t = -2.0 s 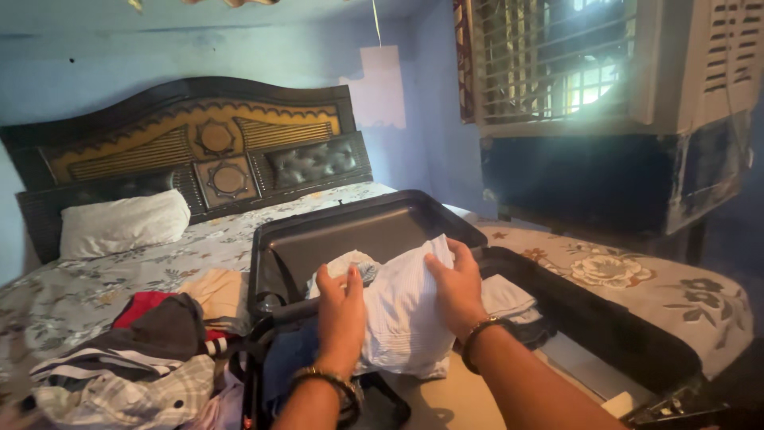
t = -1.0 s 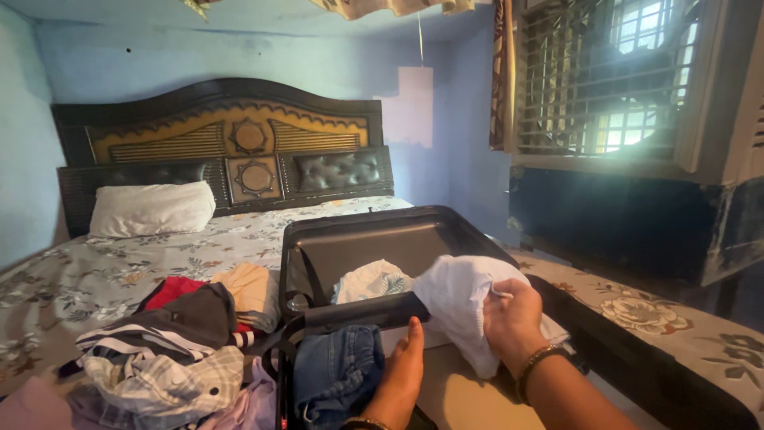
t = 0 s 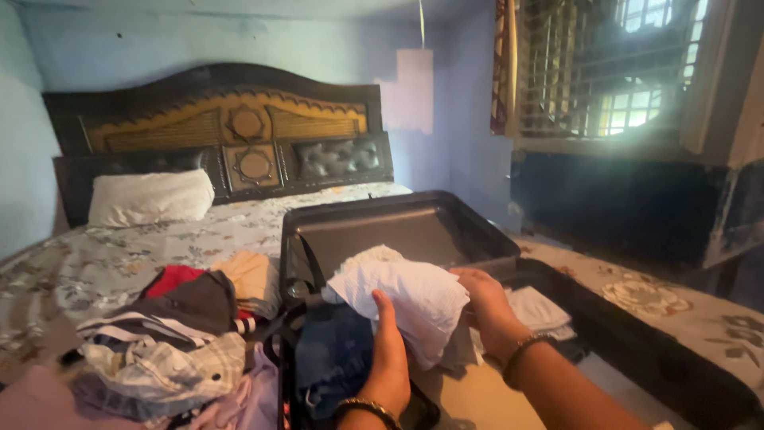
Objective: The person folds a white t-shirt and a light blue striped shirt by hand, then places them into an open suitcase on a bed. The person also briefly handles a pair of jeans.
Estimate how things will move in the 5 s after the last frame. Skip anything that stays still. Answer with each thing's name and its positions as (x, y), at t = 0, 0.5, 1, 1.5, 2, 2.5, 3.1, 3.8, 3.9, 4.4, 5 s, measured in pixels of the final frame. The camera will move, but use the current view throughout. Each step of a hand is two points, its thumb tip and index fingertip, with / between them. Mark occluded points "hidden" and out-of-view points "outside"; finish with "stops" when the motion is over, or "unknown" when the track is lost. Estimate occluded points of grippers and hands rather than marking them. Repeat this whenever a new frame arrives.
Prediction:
light blue striped shirt: (408, 303) (407, 304) (416, 303) (417, 303) (424, 286) (431, 334) (450, 335) (444, 338) (444, 338) (437, 331) (430, 340)
left hand: (374, 295)/(399, 302) (362, 294)/(387, 303) (370, 289)/(398, 289) (374, 285)/(392, 283) (398, 276)/(382, 260) (393, 321)/(369, 284) (408, 325)/(367, 293) (398, 311)/(382, 269) (396, 301)/(381, 259) (380, 301)/(389, 261) (355, 308)/(347, 283)
right hand: (457, 278)/(448, 274) (457, 287)/(443, 290) (456, 291)/(448, 295) (456, 295)/(450, 299) (451, 274)/(466, 237) (459, 325)/(467, 313) (477, 273)/(537, 261) (440, 310)/(424, 266) (425, 301)/(425, 265) (434, 299)/(422, 271) (430, 308)/(428, 305)

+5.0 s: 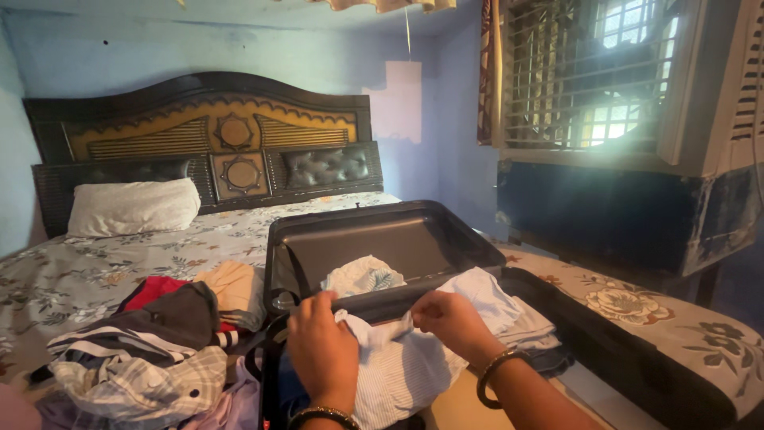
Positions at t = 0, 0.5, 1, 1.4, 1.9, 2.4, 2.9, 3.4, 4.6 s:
light blue striped shirt: (418, 352) (415, 353) (414, 355) (417, 352) (411, 354) (438, 332) (400, 358) (397, 358) (411, 345)
left hand: (342, 321)/(334, 296) (332, 314)/(338, 308) (352, 309)/(334, 320) (351, 328)/(329, 306) (363, 311)/(310, 308) (382, 339)/(357, 315) (362, 341)/(320, 313) (369, 337)/(323, 310) (367, 315)/(358, 287)
right hand: (418, 320)/(416, 316) (428, 317)/(413, 321) (440, 343)/(404, 325) (418, 318)/(409, 314) (397, 325)/(393, 296) (370, 369)/(360, 338) (391, 336)/(384, 301) (386, 341)/(381, 296) (390, 338)/(400, 330)

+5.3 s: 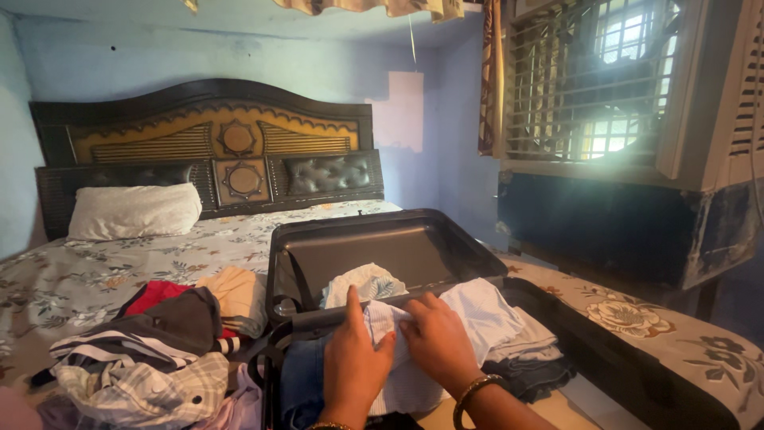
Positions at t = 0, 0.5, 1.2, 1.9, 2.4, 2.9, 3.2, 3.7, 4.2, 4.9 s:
light blue striped shirt: (412, 352) (407, 353) (402, 335) (394, 313) (388, 305) (388, 302) (399, 294) (395, 276) (382, 334) (376, 342)
left hand: (392, 336)/(348, 288) (365, 333)/(349, 305) (342, 326)/(347, 328) (319, 312)/(344, 304) (293, 307)/(319, 288) (327, 301)/(355, 292) (296, 306)/(317, 291) (258, 330)/(305, 291) stops
right hand: (405, 325)/(409, 317) (395, 341)/(397, 325) (415, 316)/(430, 296) (397, 338)/(393, 350) (372, 398)/(351, 398) (398, 339)/(404, 346) (437, 310)/(423, 310) (507, 266)/(466, 266) (486, 265)/(451, 286) (434, 332)/(434, 335)

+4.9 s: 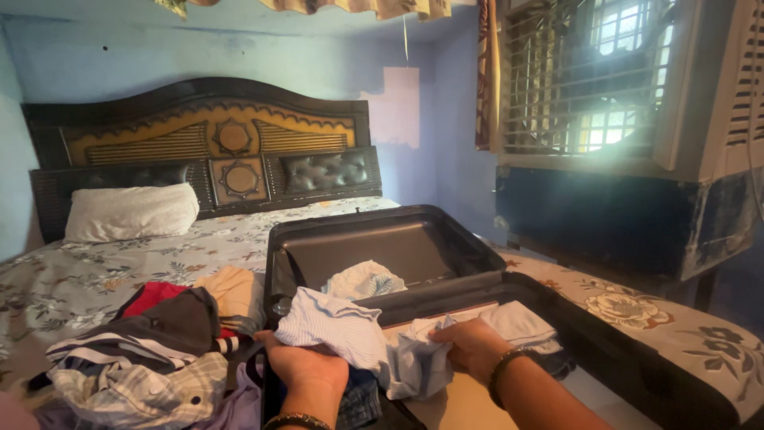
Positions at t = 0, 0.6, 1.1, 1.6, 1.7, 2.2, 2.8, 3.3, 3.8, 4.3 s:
light blue striped shirt: (376, 343) (378, 340) (396, 304) (397, 304) (392, 291) (390, 311) (404, 303) (403, 313) (401, 340) (397, 341)
left hand: (257, 328)/(299, 291) (254, 332)/(298, 293) (279, 330)/(319, 302) (294, 331)/(330, 300) (292, 325)/(319, 294) (309, 314)/(332, 290) (289, 314)/(330, 282) (300, 315)/(313, 295) (317, 319)/(340, 305) (333, 304)/(382, 300)
right hand: (434, 332)/(434, 335) (440, 333)/(451, 325) (515, 286)/(476, 294) (502, 266)/(442, 286) (515, 265)/(452, 291) (476, 270)/(447, 276) (486, 259)/(456, 263) (482, 300)/(468, 305) (438, 293)/(440, 281) (393, 319)/(401, 294)

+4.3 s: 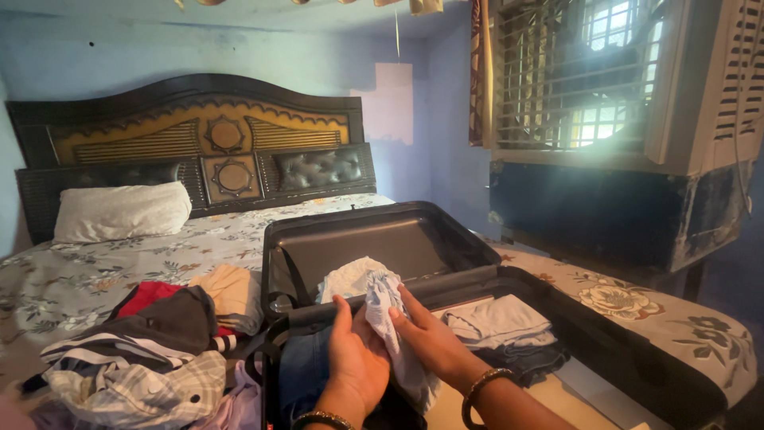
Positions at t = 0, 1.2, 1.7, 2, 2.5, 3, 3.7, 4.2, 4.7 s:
light blue striped shirt: (396, 334) (420, 311) (441, 289) (426, 288) (406, 307) (388, 314) stops
left hand: (332, 299)/(381, 294) (352, 300)/(369, 298) (378, 294)/(410, 308) (375, 290)/(392, 292) (377, 301)/(385, 294) (367, 299)/(391, 291) (365, 300)/(392, 290) (366, 300)/(394, 293) (375, 297)/(374, 288)
right hand: (393, 313)/(400, 288) (457, 274)/(422, 285) (497, 273)/(457, 265) (482, 267)/(438, 262) (460, 281)/(492, 273) (423, 276)/(399, 294) (408, 291)/(389, 293) (407, 290)/(386, 302) (407, 291)/(386, 302)

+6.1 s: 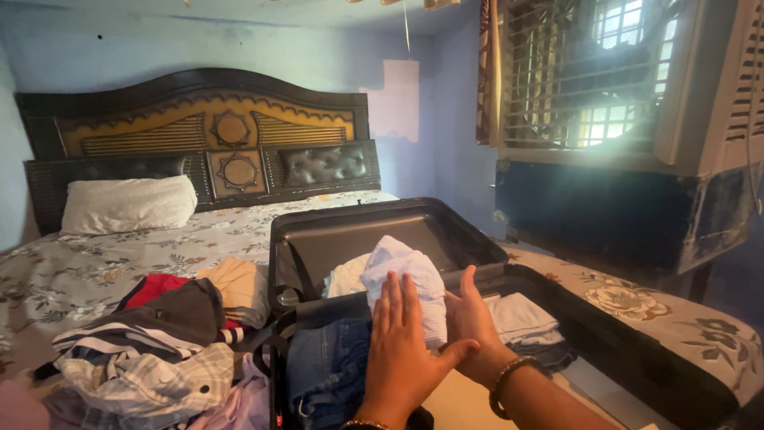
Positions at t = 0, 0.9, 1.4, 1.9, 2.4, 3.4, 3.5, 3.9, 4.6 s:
light blue striped shirt: (406, 284) (393, 292) (393, 292) (400, 299) (409, 299) (421, 304) stops
left hand: (474, 344)/(399, 277) (392, 292)/(390, 285) (367, 295)/(376, 289) (381, 301)/(384, 294) (388, 302)/(362, 298) (414, 298)/(372, 270) (412, 301)/(375, 272) (394, 314)/(381, 301) (407, 316)/(387, 294)
right hand: (472, 265)/(411, 282) (428, 288)/(423, 286) (433, 276)/(414, 291) (424, 285)/(430, 286) (434, 289)/(447, 278) (426, 305)/(433, 271) stops

